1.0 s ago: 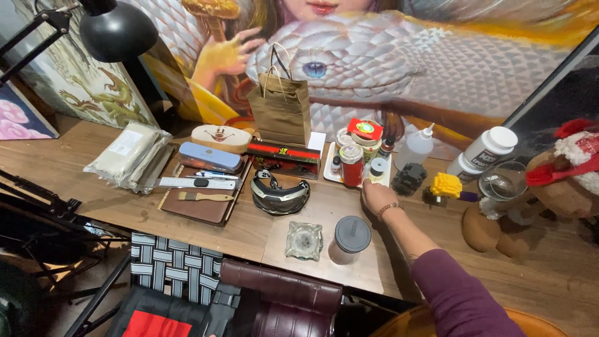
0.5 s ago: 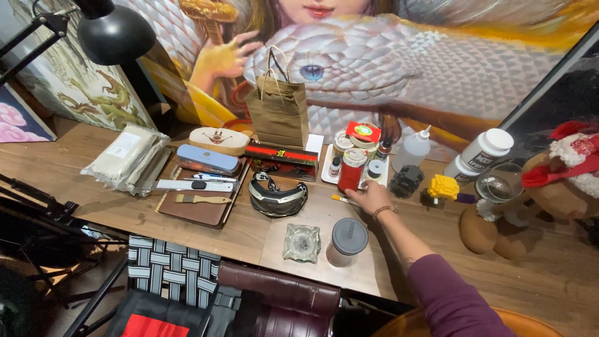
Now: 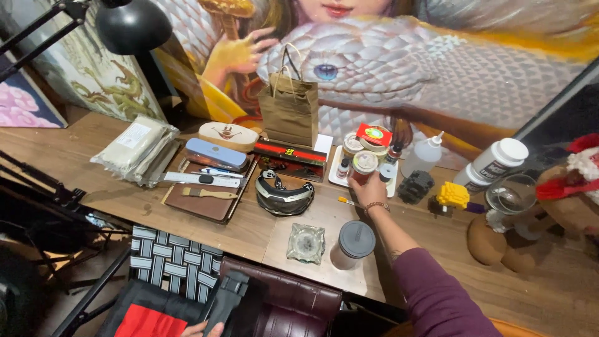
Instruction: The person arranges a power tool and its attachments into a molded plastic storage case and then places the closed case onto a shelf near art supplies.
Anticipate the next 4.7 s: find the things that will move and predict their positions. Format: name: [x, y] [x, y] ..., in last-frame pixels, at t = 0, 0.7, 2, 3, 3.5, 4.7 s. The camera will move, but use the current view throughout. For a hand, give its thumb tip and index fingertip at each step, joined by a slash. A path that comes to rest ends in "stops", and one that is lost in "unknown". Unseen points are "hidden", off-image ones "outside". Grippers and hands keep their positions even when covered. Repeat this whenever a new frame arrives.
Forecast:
black plastic tool case: [229, 303] [231, 290] [227, 292] [228, 293] [229, 293] [225, 300]
left hand: [221, 330]/[218, 329] [215, 305]/[206, 331] [209, 313]/[205, 321] [208, 315]/[205, 321] [211, 316]/[208, 319] [206, 325]/[203, 323]
right hand: [348, 179]/[368, 174] [355, 179]/[367, 185] [374, 193]/[375, 193] [372, 165]/[375, 164] [376, 178]/[381, 181] [377, 197]/[379, 197]

